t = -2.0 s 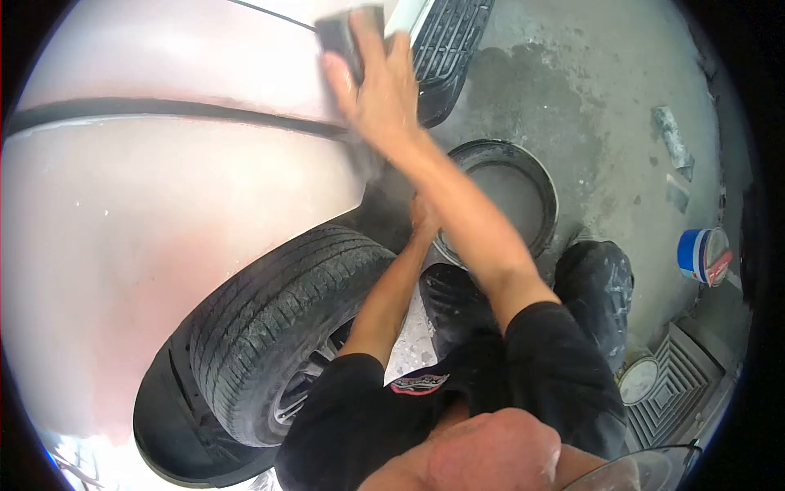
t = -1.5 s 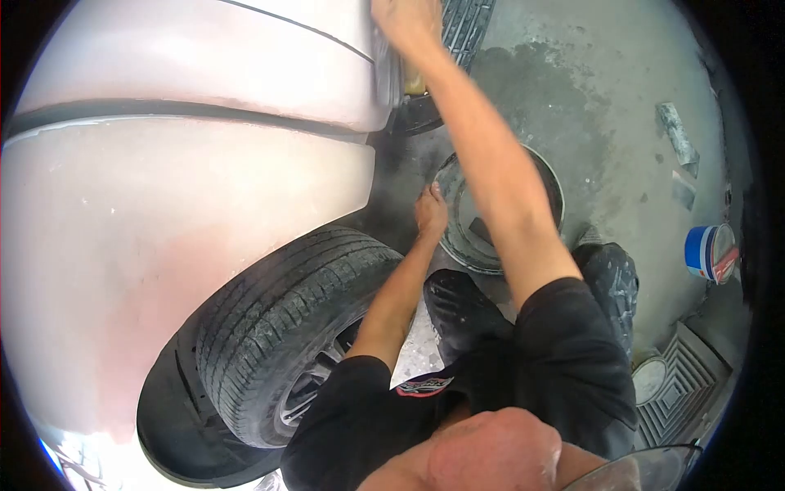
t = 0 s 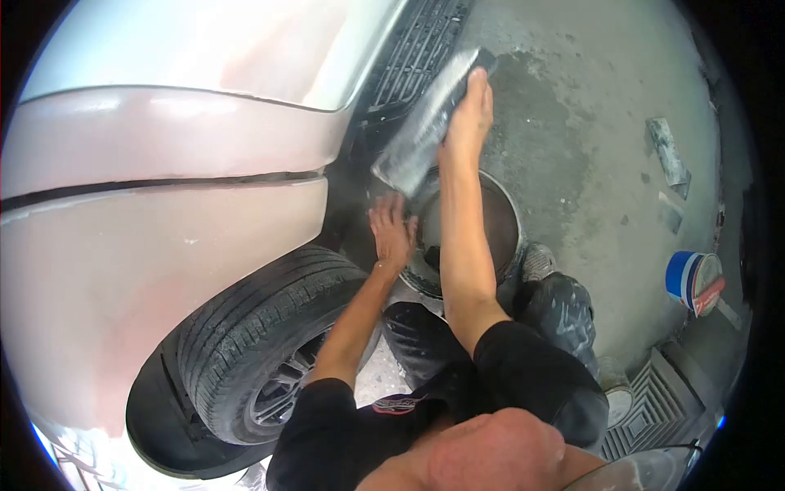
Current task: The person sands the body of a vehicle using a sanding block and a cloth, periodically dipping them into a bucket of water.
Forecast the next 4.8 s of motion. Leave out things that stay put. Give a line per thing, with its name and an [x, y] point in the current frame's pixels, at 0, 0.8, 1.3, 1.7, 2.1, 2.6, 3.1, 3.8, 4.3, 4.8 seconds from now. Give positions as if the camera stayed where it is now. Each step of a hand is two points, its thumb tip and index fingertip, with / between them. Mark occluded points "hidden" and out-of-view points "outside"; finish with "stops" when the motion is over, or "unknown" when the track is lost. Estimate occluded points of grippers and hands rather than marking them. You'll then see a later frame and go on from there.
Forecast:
long sanding block wrapped in grey sandpaper: [429, 120] [482, 167] [460, 167] [464, 174] [404, 153] [342, 98] [331, 120] [331, 119] [358, 90] [363, 78]
left hand: [415, 213]/[402, 196] [398, 136]/[397, 166] [362, 18]/outside [383, 36]/outside [297, 166]/[301, 78] [148, 83]/outside unknown
right hand: [480, 70]/[465, 66] [517, 123]/[500, 120] [488, 120]/[470, 123] [485, 124]/[471, 130] [391, 119]/[413, 86] [303, 95]/[330, 46] [295, 121]/[306, 70] [298, 119]/[312, 72] [321, 66]/[338, 24] [341, 29]/outside

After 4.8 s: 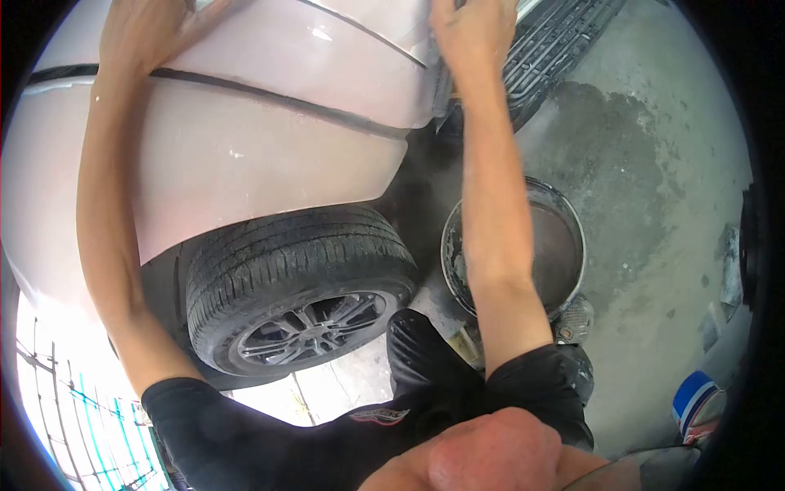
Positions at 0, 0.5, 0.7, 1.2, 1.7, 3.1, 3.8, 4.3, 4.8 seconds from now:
long sanding block wrapped in grey sandpaper: [449, 43] [384, 79] [425, 47] [392, 73] [411, 62] [399, 58] [402, 58] [447, 28] [459, 24]
right hand: outside [346, 78]/[366, 25] [403, 7]/outside [359, 65]/[383, 18] [377, 39]/outside [357, 58]/[389, 3] [375, 39]/outside outside outside

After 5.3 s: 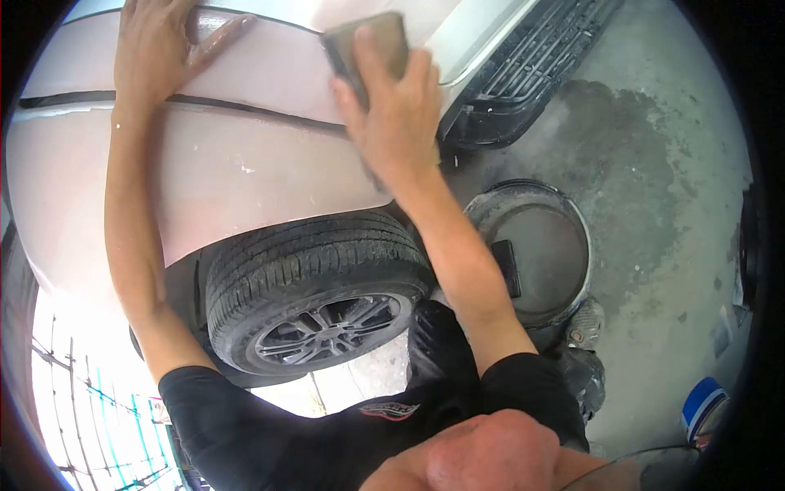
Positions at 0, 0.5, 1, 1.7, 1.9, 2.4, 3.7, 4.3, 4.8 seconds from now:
long sanding block wrapped in grey sandpaper: [377, 88] [410, 62] [440, 40] [460, 45] [397, 76] [407, 68] [447, 49] [404, 76] [509, 130]
right hand: [330, 87]/[353, 28] [387, 22]/outside outside outside [369, 64]/[393, 15] [368, 64]/[390, 14] outside [361, 75]/[387, 22] [555, 85]/[547, 79]

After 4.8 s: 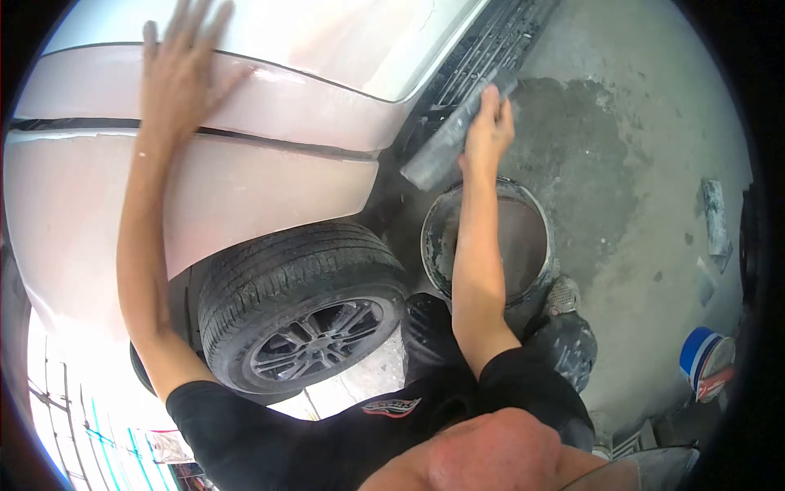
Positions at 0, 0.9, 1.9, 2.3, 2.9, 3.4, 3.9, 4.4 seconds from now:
long sanding block wrapped in grey sandpaper: [456, 133] [538, 175] [506, 169] [511, 169] [508, 170] [505, 170] stops
left hand: [257, 63]/outside [490, 226]/[492, 211] [371, 104]/[373, 43] [430, 24]/outside [363, 115]/[356, 48] [423, 26]/outside [360, 117]/[347, 52] [438, 24]/outside
right hand: [491, 88]/[486, 84] [590, 146]/[572, 146] [551, 134]/[535, 132] [554, 133]/[542, 126] [548, 135]/[538, 127] [546, 131]/[537, 124] stops

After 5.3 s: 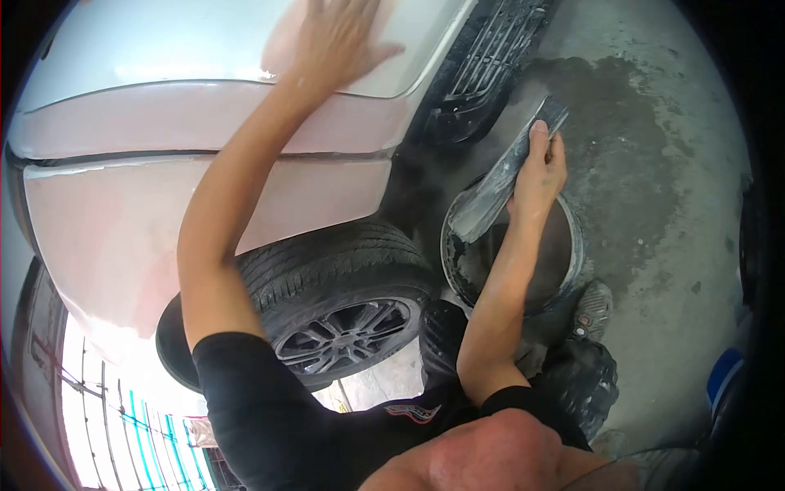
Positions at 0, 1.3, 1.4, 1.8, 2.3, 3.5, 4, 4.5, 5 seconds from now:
long sanding block wrapped in grey sandpaper: [507, 172] [365, 65] [337, 108] [338, 102] [330, 124] [397, 40] [342, 95] [326, 113] [373, 70]
left hand: [400, 44]/outside [470, 268]/[470, 257] [475, 268]/[471, 257] [478, 256]/[474, 254] [483, 256]/[477, 255] [480, 249]/[475, 255] [483, 253]/[475, 255] stops
right hand: [542, 122]/[536, 117] [335, 35]/outside [313, 96]/[327, 50] [307, 85]/[333, 44] [298, 110]/[325, 64] outside [305, 74]/[334, 26] [294, 104]/[314, 57] [344, 16]/outside

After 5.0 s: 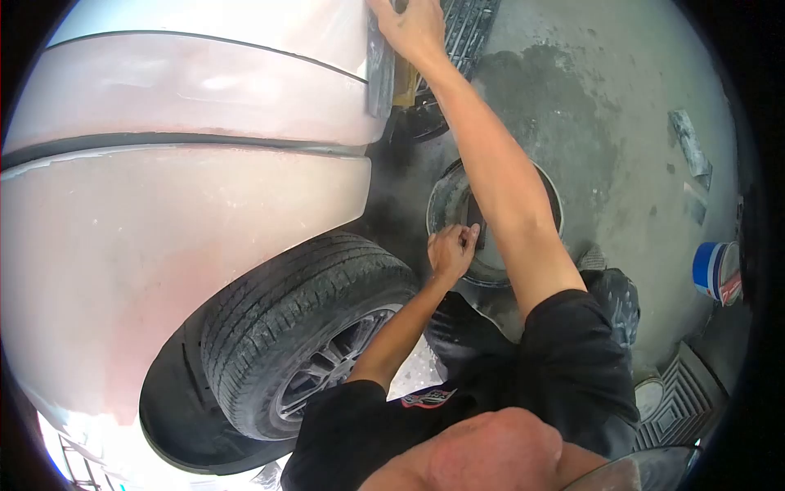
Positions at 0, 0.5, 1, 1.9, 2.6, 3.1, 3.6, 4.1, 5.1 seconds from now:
long sanding block wrapped in grey sandpaper: [390, 52] [380, 67] [365, 79] [385, 63] [376, 106] [401, 71] [398, 69] [369, 120] [391, 77]
right hand: outside [358, 23]/outside [359, 20]/outside [359, 42]/[377, 8] [350, 96]/[374, 51] [375, 31]/[391, 9] [380, 22]/outside [343, 116]/[362, 69] [377, 10]/outside

